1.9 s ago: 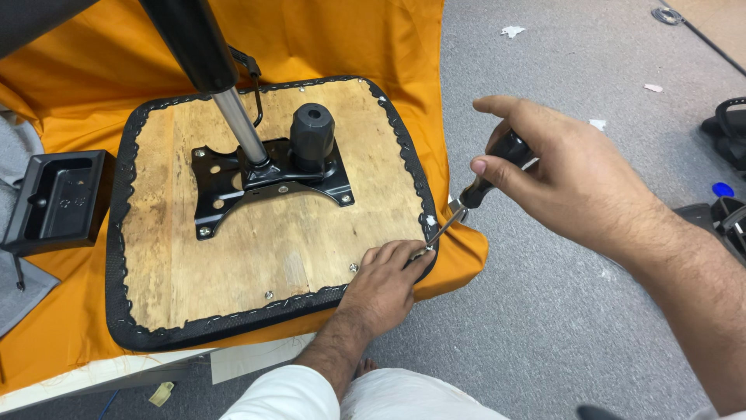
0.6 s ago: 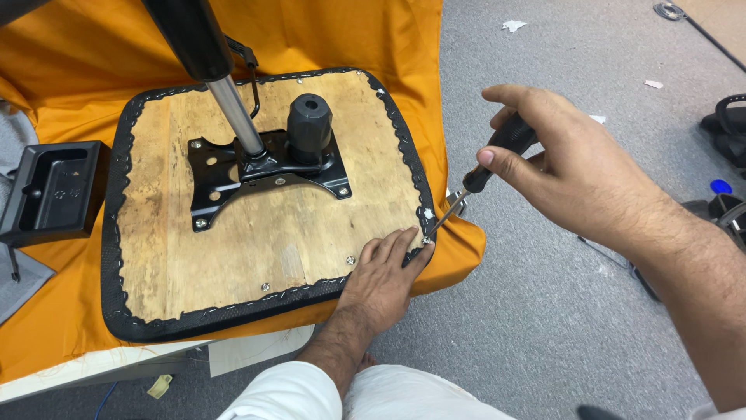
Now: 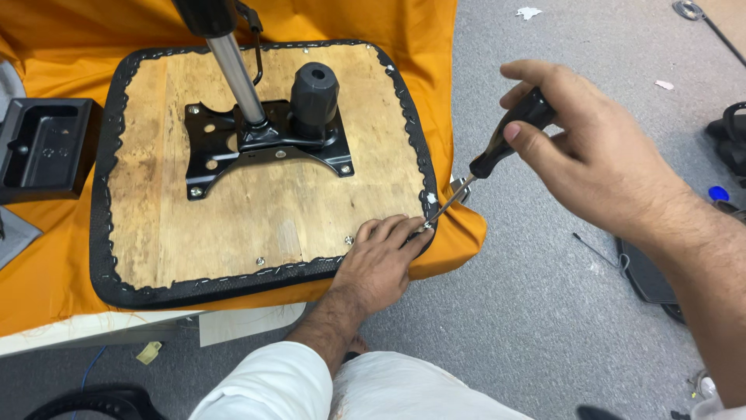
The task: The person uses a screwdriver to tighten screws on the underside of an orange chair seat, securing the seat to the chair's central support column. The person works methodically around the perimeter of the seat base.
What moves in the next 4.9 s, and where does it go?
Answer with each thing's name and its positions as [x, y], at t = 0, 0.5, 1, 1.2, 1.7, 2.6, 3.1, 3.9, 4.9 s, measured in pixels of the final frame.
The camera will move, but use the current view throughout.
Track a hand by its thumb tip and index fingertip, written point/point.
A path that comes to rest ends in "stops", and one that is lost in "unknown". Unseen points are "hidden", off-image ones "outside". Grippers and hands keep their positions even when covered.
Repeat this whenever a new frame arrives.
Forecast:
black-handled screwdriver: [488, 159] [481, 158] [477, 161] [480, 157] [505, 165] stops
right hand: [512, 128]/[509, 70] [511, 127]/[501, 78] [491, 140]/[482, 82] [494, 133]/[490, 80] [517, 134]/[527, 85] [529, 151]/[543, 94] [519, 149]/[521, 86] [529, 143]/[521, 88] [533, 147]/[536, 97]

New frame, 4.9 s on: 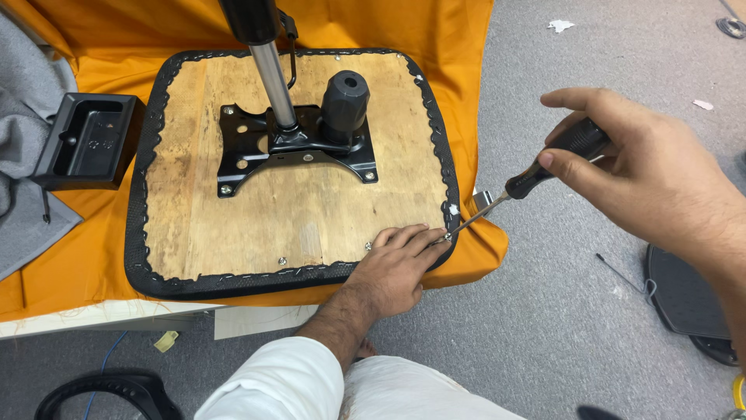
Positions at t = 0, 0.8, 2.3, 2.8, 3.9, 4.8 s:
right hand: [557, 162]/[563, 112] [542, 161]/[562, 96] [537, 162]/[548, 109] [539, 142]/[535, 84] [547, 146]/[545, 86] [553, 146]/[550, 82]

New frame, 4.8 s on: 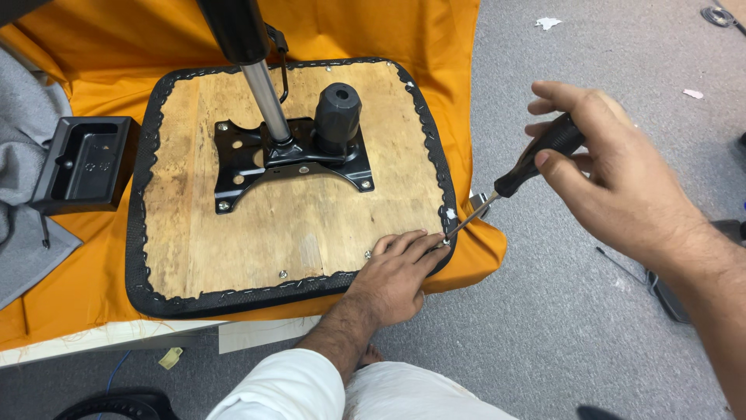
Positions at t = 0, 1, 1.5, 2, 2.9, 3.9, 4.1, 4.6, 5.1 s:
right hand: [542, 148]/[535, 86] [548, 139]/[554, 79] [536, 167]/[551, 113] [530, 168]/[545, 93] [535, 161]/[565, 76] [534, 164]/[559, 92] [537, 156]/[544, 87] [533, 170]/[542, 131] [543, 182]/[561, 137]

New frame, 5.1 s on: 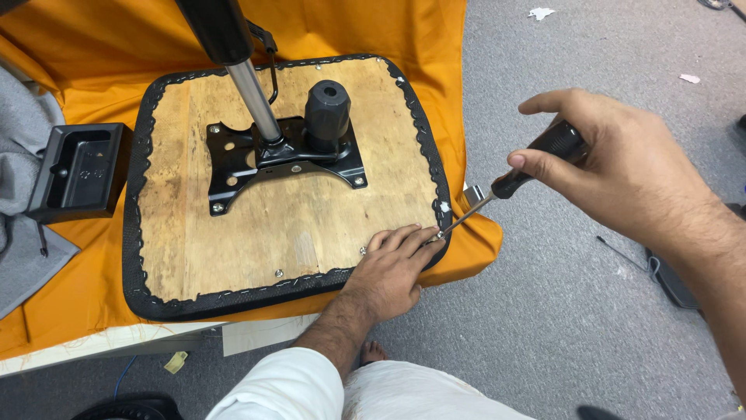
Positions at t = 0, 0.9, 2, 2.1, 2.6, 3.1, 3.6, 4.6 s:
right hand: [536, 169]/[553, 124] [517, 169]/[512, 104] [516, 169]/[502, 91] [516, 167]/[508, 101] [534, 158]/[522, 92] [530, 171]/[540, 116] [518, 166]/[508, 102] [517, 165]/[533, 124]

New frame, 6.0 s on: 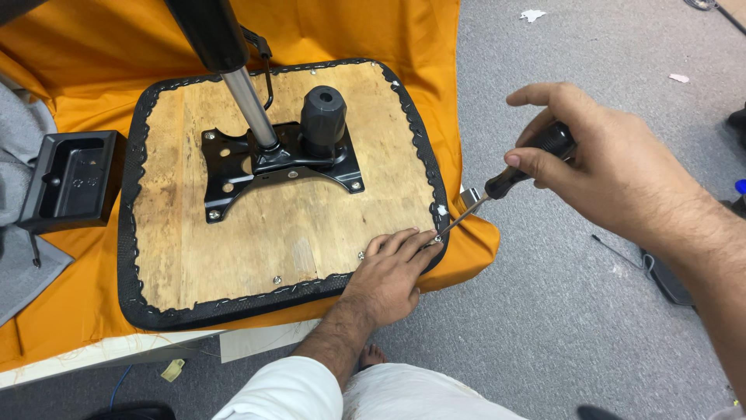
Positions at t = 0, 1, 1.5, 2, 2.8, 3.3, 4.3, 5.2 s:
black-handled screwdriver: [504, 182] [509, 184] [512, 185] [505, 185] [503, 184] [524, 157] [506, 179] [475, 194]
left hand: [409, 290]/[436, 245] [407, 288]/[436, 245] [407, 288]/[436, 246] [409, 288]/[438, 245] [409, 291]/[438, 246] [405, 274]/[416, 230] [408, 276]/[416, 234] [402, 277]/[422, 244]
right hand: [522, 154]/[525, 103] [537, 161]/[547, 135] [533, 168]/[556, 134] [518, 171]/[538, 142] [520, 173]/[534, 145] [555, 141]/[579, 99] [533, 151]/[534, 123] [497, 188]/[484, 156]

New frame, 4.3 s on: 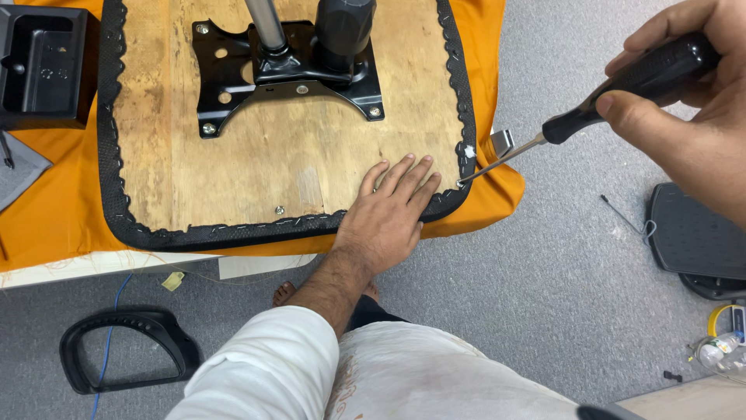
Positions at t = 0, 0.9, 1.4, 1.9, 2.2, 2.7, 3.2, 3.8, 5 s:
black-handled screwdriver: [571, 121] [538, 134] [529, 123] [532, 123] [535, 124] [535, 134] [527, 140] [539, 139] [528, 132]
right hand: [616, 89]/[633, 49] [568, 130]/[565, 84] [556, 122]/[558, 63] [564, 117]/[572, 59] [571, 119]/[574, 66] [554, 148]/[565, 92] [532, 141]/[575, 85] [538, 116]/[582, 96] [523, 126]/[563, 89]

